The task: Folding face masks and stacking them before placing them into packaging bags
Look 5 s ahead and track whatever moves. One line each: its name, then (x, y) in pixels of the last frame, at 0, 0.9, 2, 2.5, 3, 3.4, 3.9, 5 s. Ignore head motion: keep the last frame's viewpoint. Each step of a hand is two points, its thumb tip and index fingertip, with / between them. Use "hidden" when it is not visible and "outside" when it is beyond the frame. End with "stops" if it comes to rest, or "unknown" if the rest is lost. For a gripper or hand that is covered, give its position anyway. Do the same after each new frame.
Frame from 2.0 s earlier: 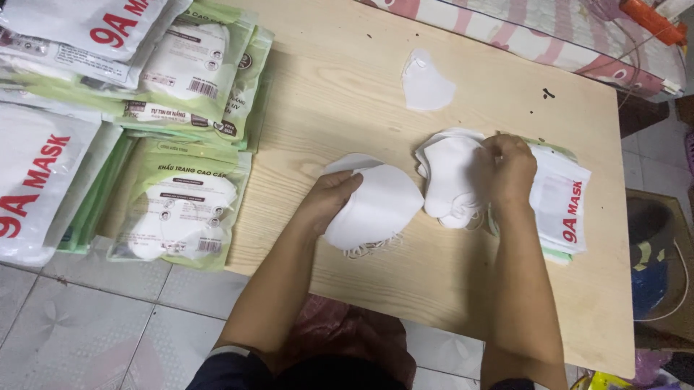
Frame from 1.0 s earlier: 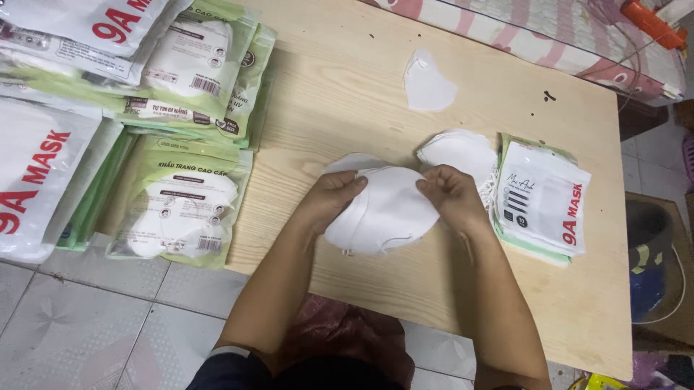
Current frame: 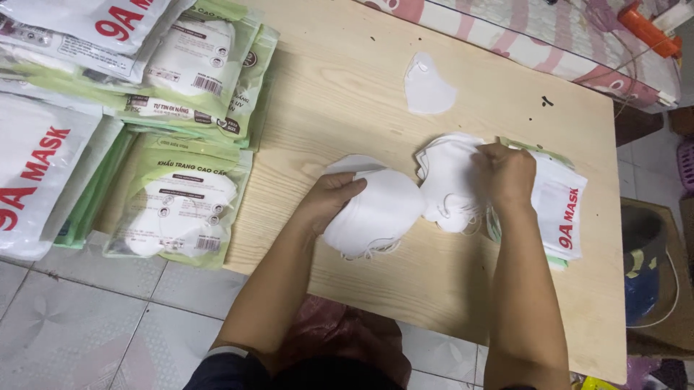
stack of white face masks: (374, 211) (365, 214) (372, 212) (366, 215) (373, 210) (373, 208) (360, 215) (319, 170)
loose pile of white face masks: (351, 167) (351, 167) (351, 167) (351, 167) (351, 167) (351, 167) (351, 167) (366, 209)
white folded face mask: (452, 179) (387, 209) (375, 212) hidden hidden hidden hidden hidden
white folded face mask: hidden (457, 161) (478, 164) (389, 208) (377, 209) (377, 207) hidden hidden
white folded face mask: hidden hidden hidden (446, 168) (446, 168) (460, 168) (408, 197) hidden
left hand: (366, 180)/(372, 180) (368, 185)/(373, 184) (366, 184)/(372, 180) (370, 186)/(374, 182) (366, 181)/(368, 176) (363, 179)/(362, 157) (366, 175)/(371, 175) (302, 153)/(307, 150)
right hand: (477, 157)/(479, 151) (415, 190)/(413, 183) (514, 155)/(517, 150) (417, 190)/(418, 187) (450, 163)/(470, 139) (491, 151)/(495, 146) (434, 177)/(437, 173) (365, 209)/(386, 166)

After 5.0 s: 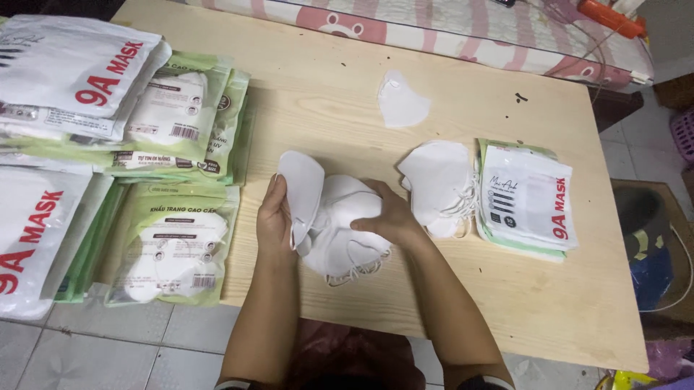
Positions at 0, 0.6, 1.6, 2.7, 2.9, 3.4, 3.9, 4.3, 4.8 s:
stack of white face masks: (300, 195) (354, 210) (359, 221) (357, 226) (355, 227) (359, 231) (362, 227) stops
loose pile of white face masks: (347, 227) (416, 184) (405, 179) stops
white folded face mask: hidden (426, 184) (429, 189) (365, 222) (363, 223) (368, 233) (364, 226) hidden hidden
left hand: (282, 181)/(286, 178) (325, 185)/(333, 179) (343, 195)/(354, 193) (343, 199)/(356, 202) (347, 193)/(362, 196) (344, 204)/(355, 205) (342, 206)/(351, 209) (348, 195)/(360, 198) (345, 196)/(354, 198)
right hand: (347, 227)/(364, 182) (428, 192)/(449, 160) (437, 182)/(444, 173) (389, 199)/(389, 187) (386, 198)/(384, 191) (386, 202)/(385, 193) (403, 186)/(403, 179) (434, 182)/(444, 169) (469, 172)/(471, 172)

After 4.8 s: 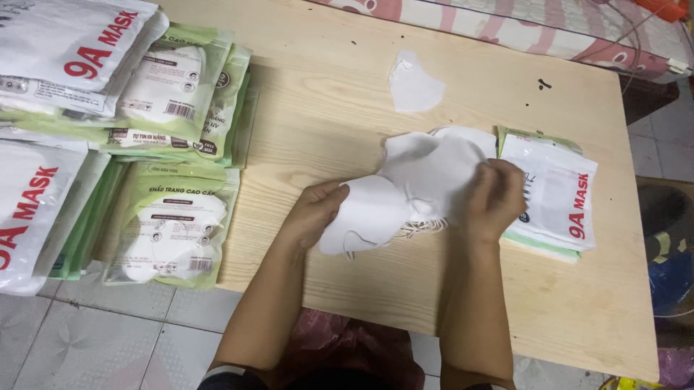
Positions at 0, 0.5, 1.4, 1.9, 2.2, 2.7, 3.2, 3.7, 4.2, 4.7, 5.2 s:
white folded face mask: (445, 177) (372, 219) (366, 215) hidden hidden hidden hidden hidden hidden hidden hidden
white folded face mask: hidden hidden (436, 180) (384, 209) (368, 216) (367, 216) hidden hidden hidden hidden hidden
white folded face mask: hidden hidden hidden hidden hidden (429, 182) (448, 165) (372, 210) (367, 214) hidden hidden
right hand: (485, 164)/(488, 165) (395, 191)/(397, 181) (465, 166)/(470, 170) (406, 179)/(412, 170) (391, 189)/(394, 182) (436, 174)/(465, 151) (485, 164)/(496, 167) (396, 186)/(404, 180) (429, 174)/(452, 157) (454, 172)/(459, 168) (475, 166)/(474, 162)

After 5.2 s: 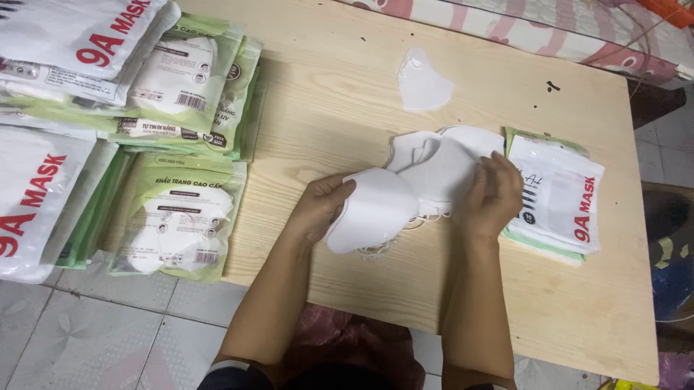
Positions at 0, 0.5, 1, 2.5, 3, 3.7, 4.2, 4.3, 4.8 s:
white folded face mask: (447, 173) (385, 209) (375, 213) hidden hidden hidden hidden hidden hidden
white folded face mask: hidden hidden hidden (431, 174) (449, 172) (432, 197) (376, 212) (374, 210) hidden
right hand: (484, 164)/(484, 161) (409, 181)/(416, 171) (441, 165)/(457, 156) (442, 166)/(451, 161) (478, 163)/(486, 164) (451, 176)/(456, 175) (406, 182)/(407, 176) (436, 169)/(440, 166) (455, 175)/(472, 165)

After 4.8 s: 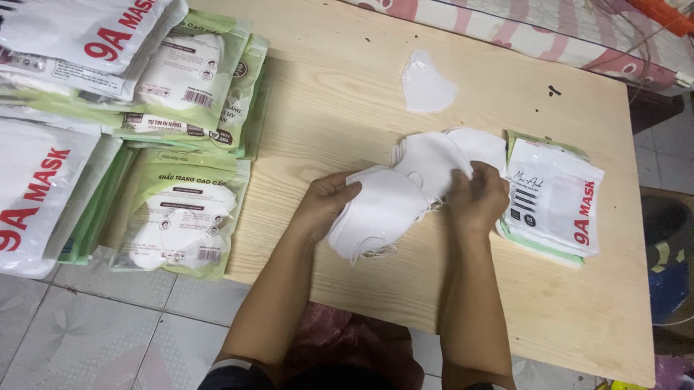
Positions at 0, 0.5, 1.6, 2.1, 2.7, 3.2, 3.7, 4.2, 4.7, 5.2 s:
stack of white face masks: (376, 211) (374, 211) (375, 212) (379, 207) (369, 198) (357, 201) (370, 196) (366, 198) stops
white folded face mask: (436, 165) (462, 158) (380, 203) (381, 203) (370, 197) hidden hidden hidden hidden hidden
white folded face mask: hidden hidden hidden (449, 164) (456, 167) (418, 187) (372, 195) hidden hidden hidden
left hand: (364, 185)/(366, 175) (360, 183)/(363, 174) (360, 177)/(365, 172) (354, 175)/(351, 152) (350, 181)/(353, 171) (354, 171)/(358, 172) (346, 171)/(353, 178) (345, 174)/(351, 180) (346, 174)/(353, 178) (343, 174)/(350, 183)
right hand: (458, 176)/(475, 166) (515, 171)/(513, 165) (419, 186)/(413, 185) (449, 175)/(483, 155) (492, 172)/(493, 166) (451, 170)/(452, 166) (474, 168)/(474, 158) (469, 176)/(505, 155) (466, 179)/(498, 155) (485, 165)/(492, 158)

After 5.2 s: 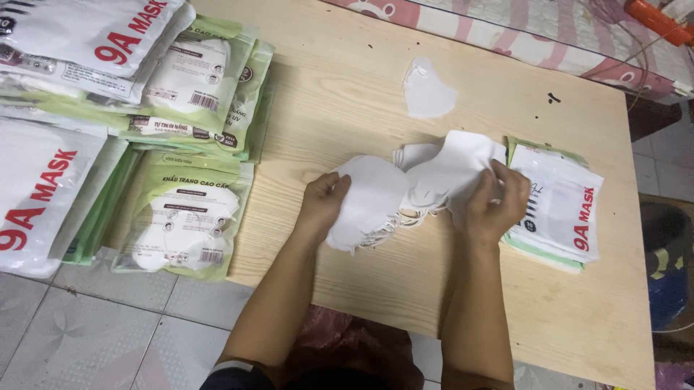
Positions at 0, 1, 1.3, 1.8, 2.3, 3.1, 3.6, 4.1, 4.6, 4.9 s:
stack of white face masks: (365, 202) (368, 203) (369, 204) (353, 185) (368, 194) (371, 206) (372, 205) (374, 204) (370, 202) (362, 208)
white folded face mask: (455, 169) (372, 199) (371, 199) (354, 182) hidden hidden hidden hidden hidden hidden
white folded face mask: hidden hidden hidden (427, 174) (442, 174) (381, 199) (376, 202) hidden hidden hidden
white folded face mask: hidden hidden hidden hidden hidden hidden hidden (442, 174) (473, 163) (396, 197)
left hand: (345, 177)/(352, 186) (347, 178)/(362, 176) (354, 178)/(365, 173) (322, 165)/(332, 158) (338, 171)/(345, 164) (351, 176)/(358, 173) (357, 178)/(364, 176) (355, 177)/(363, 174) stops
right hand: (485, 170)/(492, 163) (399, 185)/(404, 175) (397, 185)/(402, 174) (442, 184)/(468, 160) (474, 172)/(478, 166) (418, 182)/(421, 176) (427, 179)/(428, 172) (463, 177)/(477, 165) (519, 177)/(521, 174) (437, 178)/(438, 174)

